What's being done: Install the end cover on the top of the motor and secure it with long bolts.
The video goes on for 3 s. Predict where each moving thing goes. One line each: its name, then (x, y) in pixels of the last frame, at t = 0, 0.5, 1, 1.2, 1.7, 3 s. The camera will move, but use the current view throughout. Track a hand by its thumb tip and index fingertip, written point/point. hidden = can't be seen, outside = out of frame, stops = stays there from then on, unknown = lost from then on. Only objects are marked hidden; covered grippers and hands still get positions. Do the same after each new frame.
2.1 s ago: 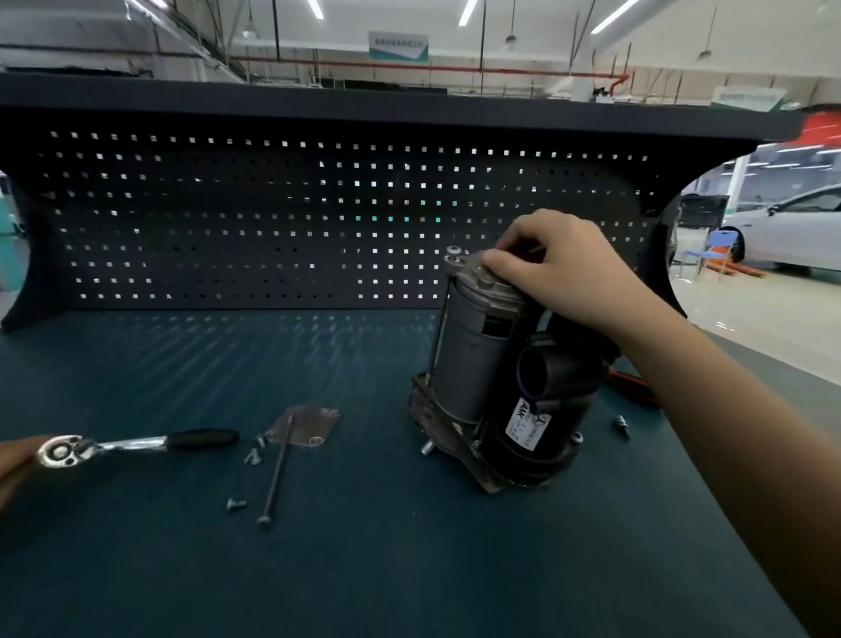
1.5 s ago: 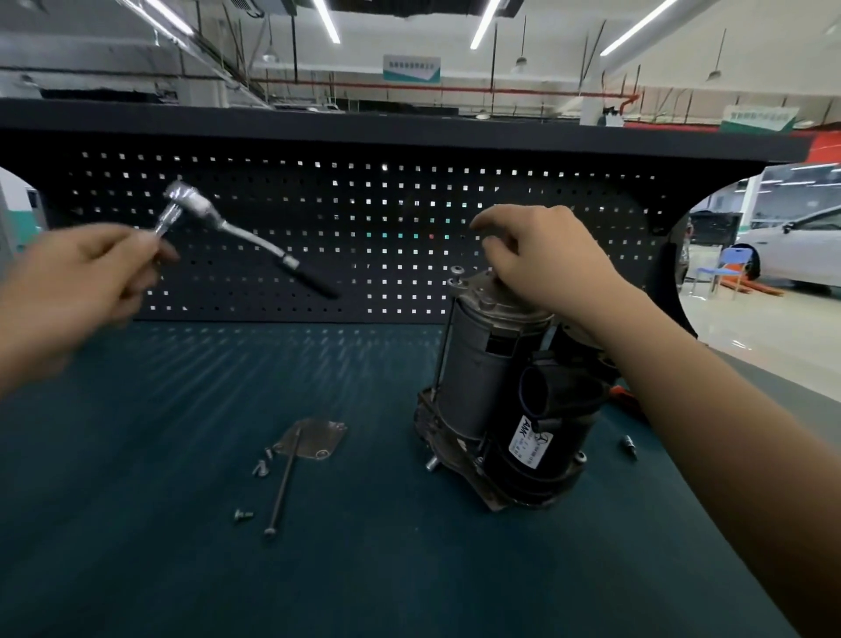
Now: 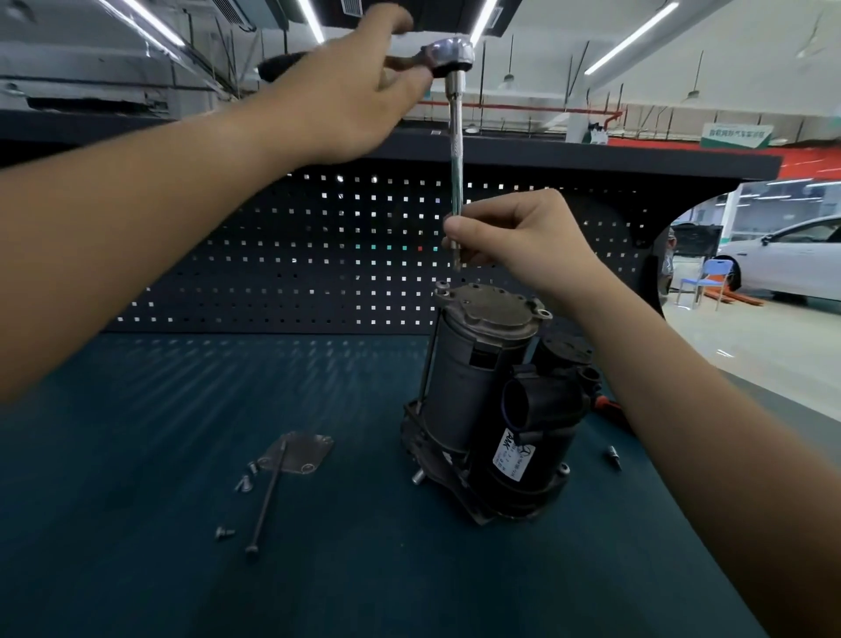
ratchet wrench with extension bar: (447, 57) (449, 77) (458, 77) (458, 78) (470, 74) (476, 190)
left hand: (429, 60)/(414, 11) (423, 80)/(413, 75) (429, 78)/(434, 74) (429, 77)/(432, 76) (450, 77)/(445, 86) (524, 58)/(520, 87)
right hand: (445, 223)/(442, 218) (436, 238)/(433, 235) (434, 245)/(435, 243) (434, 244)/(435, 244) (433, 245)/(436, 246) (469, 200)/(433, 239)

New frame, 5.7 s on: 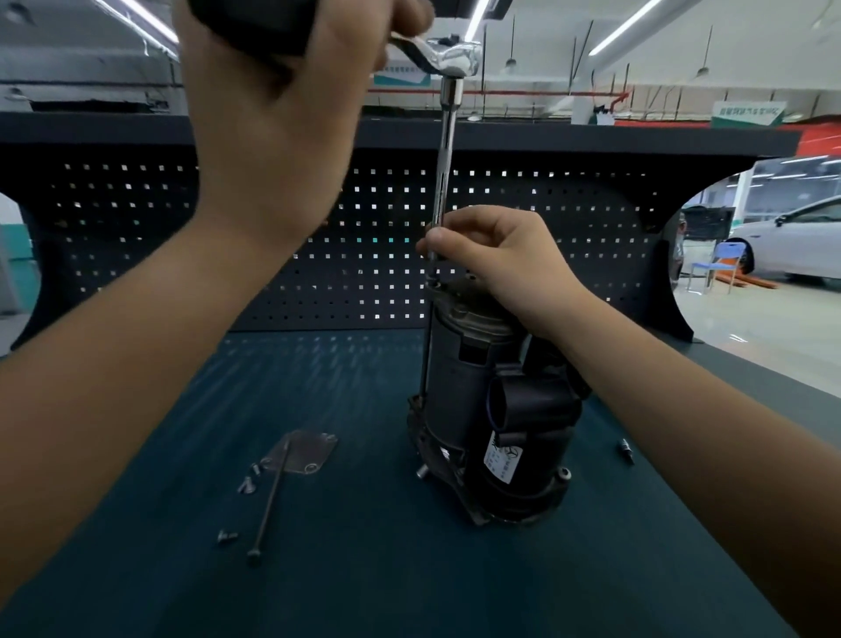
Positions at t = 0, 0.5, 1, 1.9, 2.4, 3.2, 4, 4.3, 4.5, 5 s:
ratchet wrench with extension bar: (447, 59) (443, 57) (410, 59) (476, 63) (446, 62) (458, 60) (434, 78) (420, 68) (443, 58) (447, 68)
right hand: (422, 235)/(424, 235) (432, 222)/(412, 231) (430, 234)/(410, 215) (429, 225)/(419, 227) (440, 218)/(418, 218) (432, 211)/(415, 240) (419, 225)/(410, 231) (426, 214)/(399, 208) (428, 212)/(408, 218) (432, 207)/(405, 210)

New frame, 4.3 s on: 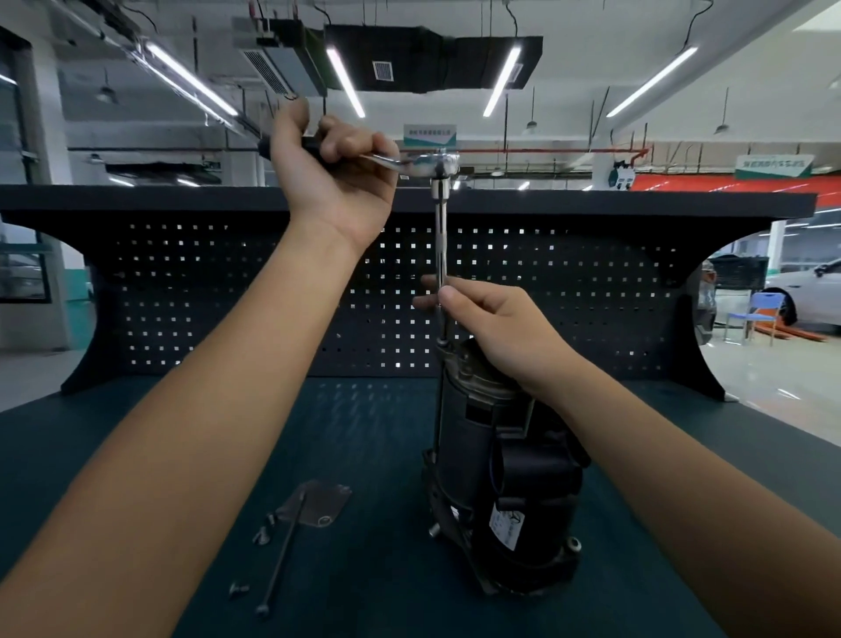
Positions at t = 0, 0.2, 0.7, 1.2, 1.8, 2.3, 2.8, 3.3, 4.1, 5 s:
ratchet wrench with extension bar: (434, 166) (451, 162) (455, 169) (431, 166) (438, 164) (460, 167) (486, 198) (474, 178) (480, 180) (444, 165)
left hand: (311, 99)/(328, 132) (356, 72)/(382, 116) (347, 99)/(358, 131) (338, 122)/(340, 141) (330, 101)/(348, 121) (356, 73)/(394, 119) (470, 98)/(490, 171) (433, 102)/(453, 147) (394, 90)/(433, 145) (364, 107)/(385, 132)
right hand: (439, 283)/(414, 278) (440, 282)/(422, 287) (443, 279)/(419, 282) (437, 286)/(412, 281) (435, 284)/(415, 268) (434, 282)/(421, 300) (439, 280)/(425, 300) (440, 281)/(425, 300) (433, 288)/(425, 296) (446, 280)/(425, 275)

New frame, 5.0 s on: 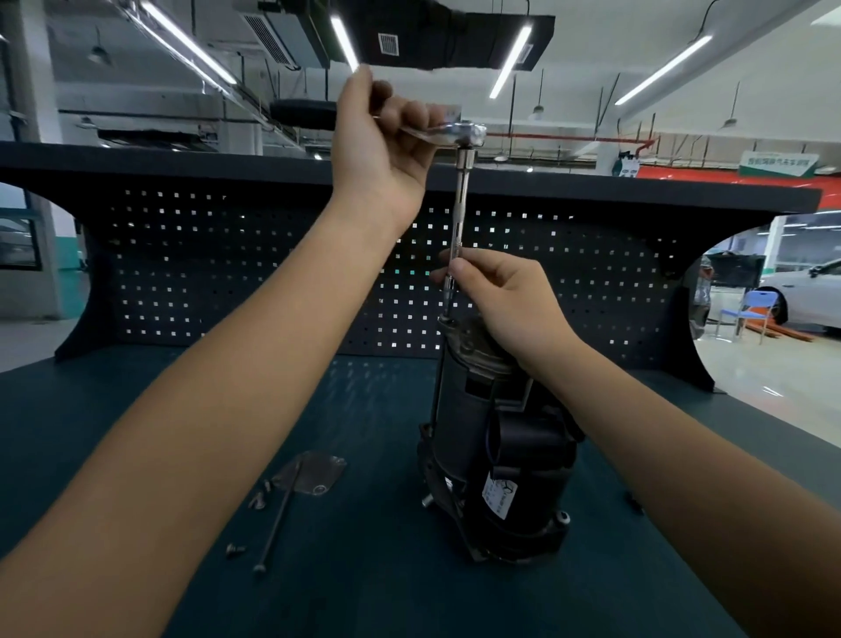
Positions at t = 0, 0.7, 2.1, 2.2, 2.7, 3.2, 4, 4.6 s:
ratchet wrench with extension bar: (457, 134) (453, 140) (465, 158) (465, 181) (458, 141) (453, 139) (436, 141) (463, 148)
left hand: (378, 69)/(400, 95) (377, 78)/(385, 106) (425, 79)/(456, 98) (456, 89)/(488, 106) (404, 87)/(433, 99) (411, 83)/(442, 96) (427, 98)/(425, 106) (386, 72)/(414, 96)
right hand: (453, 254)/(431, 248) (442, 265)/(426, 265) (446, 264)/(429, 269) (446, 265)/(432, 271) (443, 265)/(421, 267) (437, 255)/(422, 276) (436, 265)/(419, 258) (438, 263)/(427, 277)

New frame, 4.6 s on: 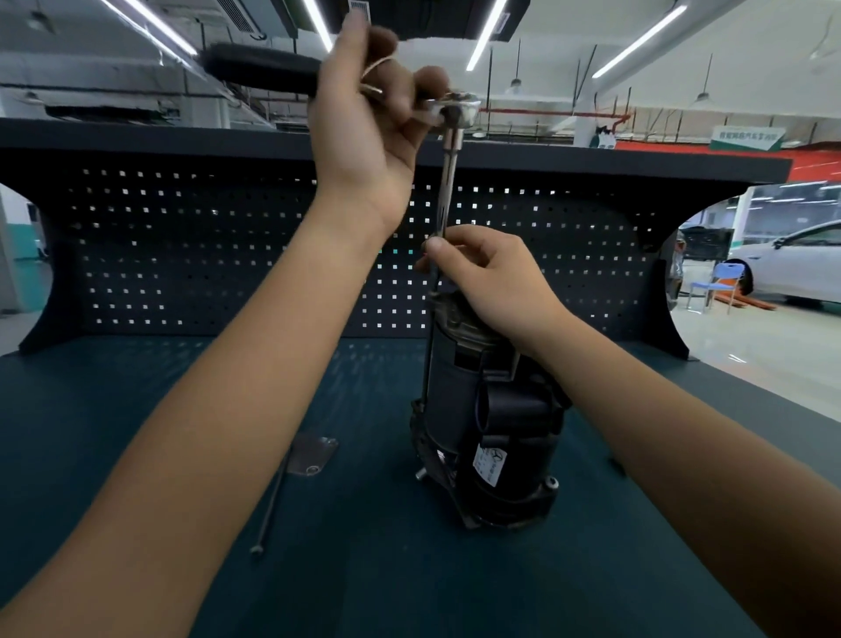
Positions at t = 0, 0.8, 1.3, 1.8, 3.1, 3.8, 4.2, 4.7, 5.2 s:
ratchet wrench with extension bar: (451, 113) (454, 114) (490, 126) (414, 112) (436, 111) (439, 111) (424, 117) (416, 113) (429, 119)
left hand: (367, 29)/(400, 54) (401, 37)/(425, 56) (444, 47)/(482, 84) (385, 53)/(408, 67) (376, 44)/(395, 62) (370, 42)/(395, 68) (377, 76)/(380, 82) (360, 87)/(395, 104) (386, 89)/(416, 106)
right hand: (427, 236)/(416, 251) (428, 237)/(414, 249) (437, 234)/(424, 251) (428, 240)/(406, 244) (423, 231)/(411, 247) (426, 222)/(411, 229) (427, 227)/(406, 219) (428, 222)/(410, 239) (414, 233)/(401, 251)

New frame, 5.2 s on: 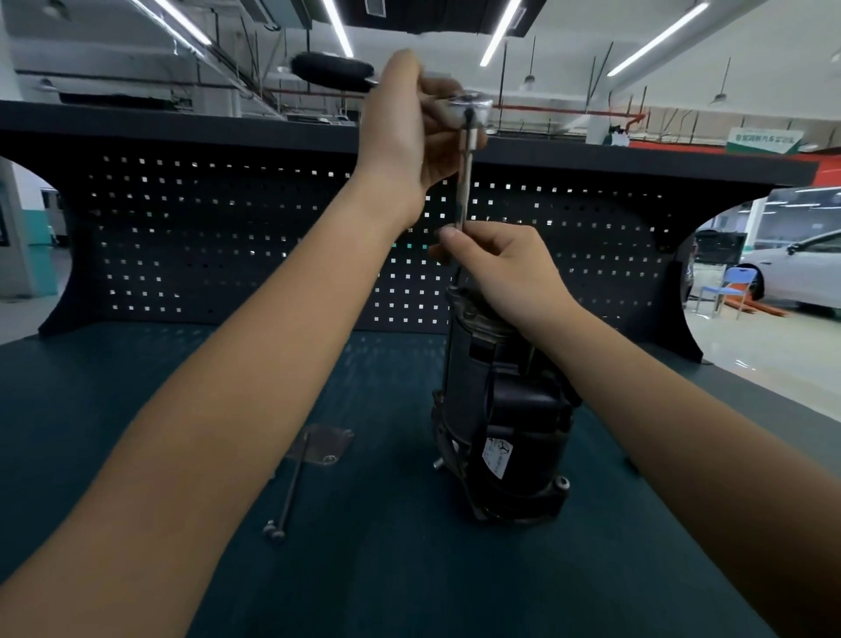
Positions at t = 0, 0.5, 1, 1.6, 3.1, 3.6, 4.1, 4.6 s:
ratchet wrench with extension bar: (465, 111) (467, 105) (466, 102) (471, 103) (467, 104) (471, 113) (421, 110) (451, 111)
left hand: (422, 79)/(453, 97) (433, 57)/(471, 89) (417, 58)/(451, 82) (467, 84)/(487, 95) (457, 91)/(476, 81) (417, 72)/(464, 88) (453, 85)/(464, 81) (433, 90)/(451, 82)
right hand: (444, 225)/(430, 243) (444, 219)/(435, 249) (457, 216)/(440, 242) (451, 224)/(440, 233) (445, 197)/(462, 268) (497, 192)/(480, 239) (459, 251)/(483, 284) (449, 349)/(465, 300)

